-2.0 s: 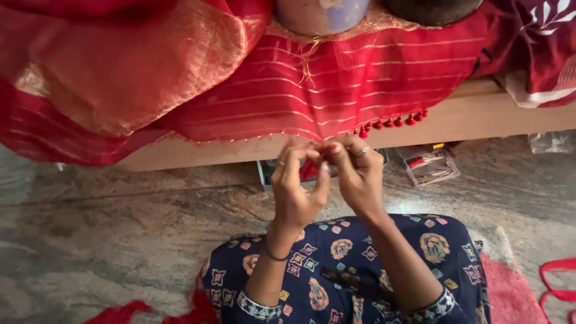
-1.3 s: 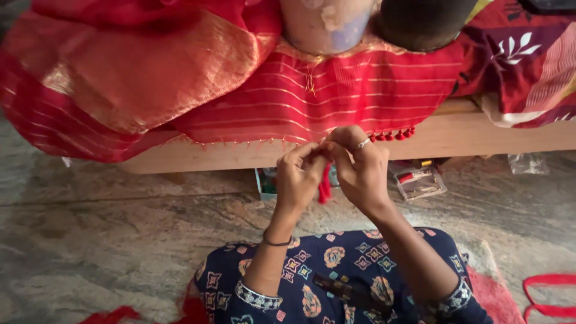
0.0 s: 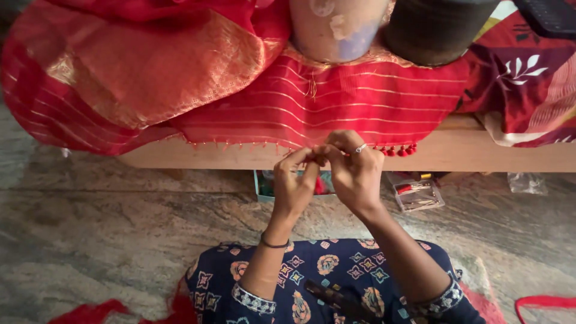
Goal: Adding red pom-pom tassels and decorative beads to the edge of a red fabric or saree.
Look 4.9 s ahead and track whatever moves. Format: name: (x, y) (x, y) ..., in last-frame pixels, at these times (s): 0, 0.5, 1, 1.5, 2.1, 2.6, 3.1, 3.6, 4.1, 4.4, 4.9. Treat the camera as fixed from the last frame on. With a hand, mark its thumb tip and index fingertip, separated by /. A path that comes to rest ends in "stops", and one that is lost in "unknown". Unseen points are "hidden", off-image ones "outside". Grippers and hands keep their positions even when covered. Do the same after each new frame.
red thread tassel bundle: (320, 182) (313, 177) (314, 176) (308, 159) (312, 156) (319, 192) (314, 177) (315, 176) (313, 171) (317, 173) (322, 175)
left hand: (311, 160)/(320, 157) (307, 161)/(321, 157) (312, 158)/(324, 162) (306, 158)/(316, 162) (307, 168)/(298, 149) (314, 173)/(305, 174) (310, 172)/(303, 174) (311, 163)/(311, 162) (308, 154)/(318, 157) (308, 156)/(320, 156) (311, 160)/(310, 158)
right hand: (329, 145)/(328, 141) (328, 135)/(327, 132) (326, 128)/(326, 124) (326, 99)/(325, 100) (343, 90)/(346, 87) (326, 240)/(319, 238) (320, 163)/(310, 165) (317, 173)/(306, 179) (322, 172)/(314, 177) (327, 180)/(312, 186) (340, 206)/(330, 199)

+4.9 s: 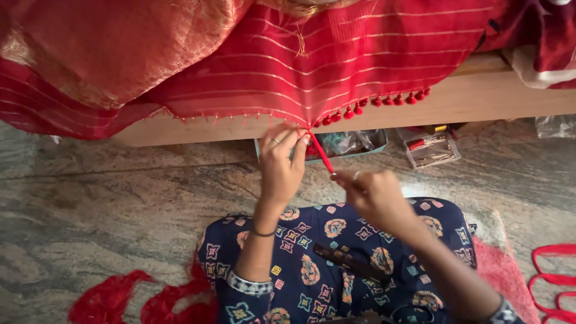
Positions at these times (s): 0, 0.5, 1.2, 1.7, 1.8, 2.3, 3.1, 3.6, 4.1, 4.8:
red thread tassel bundle: (320, 152) (309, 144) (306, 155) (303, 152) (304, 153) (307, 150) (309, 155) (308, 162) (306, 161) (308, 154)
dark brown comb: (351, 264) (351, 264) (351, 264) (349, 265) (349, 255) (343, 159) (372, 156) (371, 167) (363, 217) (346, 279)
left hand: (306, 137)/(306, 134) (304, 144)/(313, 143) (306, 138)/(313, 138) (297, 137)/(309, 135) (296, 135)/(308, 133) (298, 135)/(310, 135) (310, 141)/(310, 140) (308, 145)/(317, 144) (309, 151)/(317, 149) (296, 157)/(295, 151)
right hand: (342, 183)/(331, 176) (317, 138)/(306, 139) (307, 152)/(302, 147) (334, 268)/(333, 254) (334, 254)/(329, 243) (351, 155)/(328, 143) (343, 142)/(329, 140) (343, 159)/(331, 158) (352, 211)/(345, 211) (311, 156)/(302, 159)

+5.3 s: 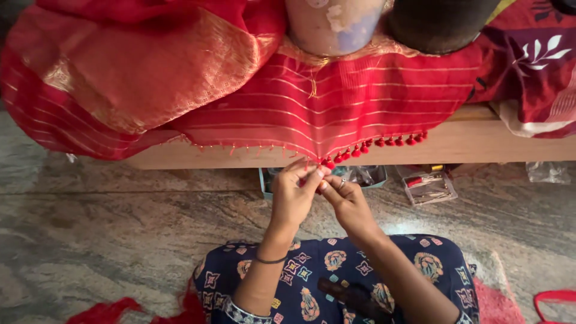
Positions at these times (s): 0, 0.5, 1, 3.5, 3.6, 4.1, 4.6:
red thread tassel bundle: (322, 171) (318, 169) (320, 165) (312, 155) (312, 153) (309, 157) (313, 154)
left hand: (321, 170)/(326, 170) (326, 170)/(327, 167) (322, 170)/(326, 170) (316, 159)/(317, 159) (314, 161)/(316, 160) (311, 164)/(314, 165) (315, 160)/(316, 162)
right hand: (321, 183)/(312, 179) (340, 70)/(335, 61) (324, 48)/(328, 52) unknown

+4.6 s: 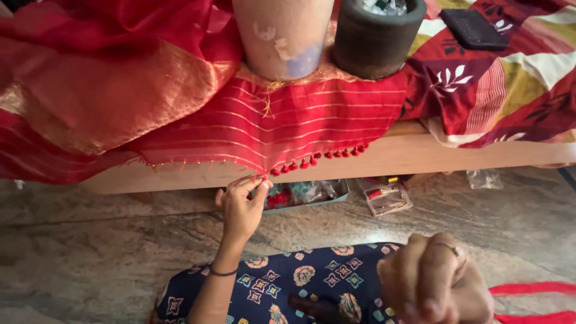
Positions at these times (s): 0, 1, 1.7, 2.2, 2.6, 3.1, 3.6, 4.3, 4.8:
red thread tassel bundle: (265, 179) (264, 180) (274, 198) (269, 194) (268, 191) (272, 193) (274, 202) (273, 199) (268, 192)
gold thread strand: hidden hidden (279, 188) (270, 178) (263, 177) (272, 186) (288, 202) (275, 189) (268, 181)
left hand: (266, 184)/(268, 187) (265, 185)/(268, 187) (273, 187)/(279, 188) (275, 193)/(274, 190) (269, 190)/(270, 186) stops
right hand: (450, 319)/(440, 318) outside (282, 188)/(283, 183) (272, 169)/(266, 167) (267, 173)/(258, 171) (280, 191)/(277, 182) (305, 197)/(299, 194) (280, 191)/(280, 186) (284, 182)/(269, 180)

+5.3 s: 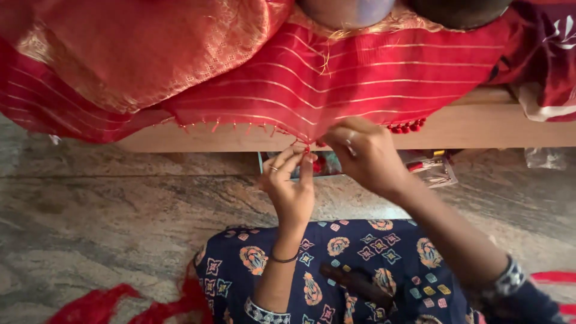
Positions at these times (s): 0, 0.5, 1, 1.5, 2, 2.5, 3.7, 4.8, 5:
red thread tassel bundle: (311, 160) (313, 163) (313, 162) (317, 166) (324, 164) (326, 163) (319, 168) (331, 164) (331, 164)
gold thread strand: (313, 147) (306, 150) (304, 146) (319, 164) (324, 169) (327, 153) (316, 153) (321, 152) (323, 152)
right hand: (324, 149)/(317, 142) (326, 154)/(311, 147) (318, 147)/(309, 141) (332, 171)/(328, 169) (342, 179)/(337, 175) (346, 159)/(337, 152) (331, 153)/(326, 153) (334, 154)/(335, 155) (336, 154)/(337, 156)

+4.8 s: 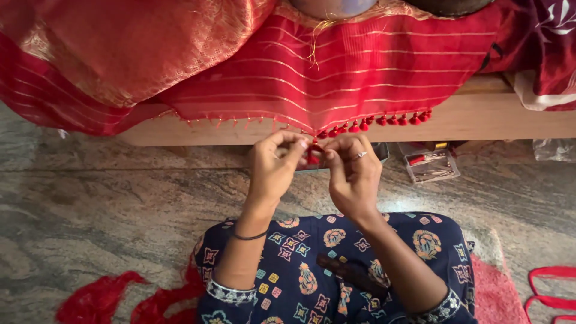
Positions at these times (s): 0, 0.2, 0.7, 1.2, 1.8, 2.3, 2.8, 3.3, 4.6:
gold thread strand: (316, 147) (318, 147) (324, 149) (317, 147) (313, 152) (315, 140) (315, 140) (319, 134) (323, 143)
left hand: (307, 142)/(311, 143) (305, 141)/(306, 144) (316, 149)/(318, 143) (291, 145)/(301, 147) (307, 146)/(307, 145) (310, 141)/(308, 139) (311, 144)/(306, 138) (306, 140)/(303, 142) (311, 145)/(311, 143)
right hand: (329, 148)/(330, 150) (331, 149)/(332, 151) (329, 147)/(330, 148) (331, 149)/(330, 149) (320, 157)/(320, 156) (321, 140)/(321, 128) (323, 141)/(320, 135) (339, 140)/(338, 138) (343, 133)/(342, 134)

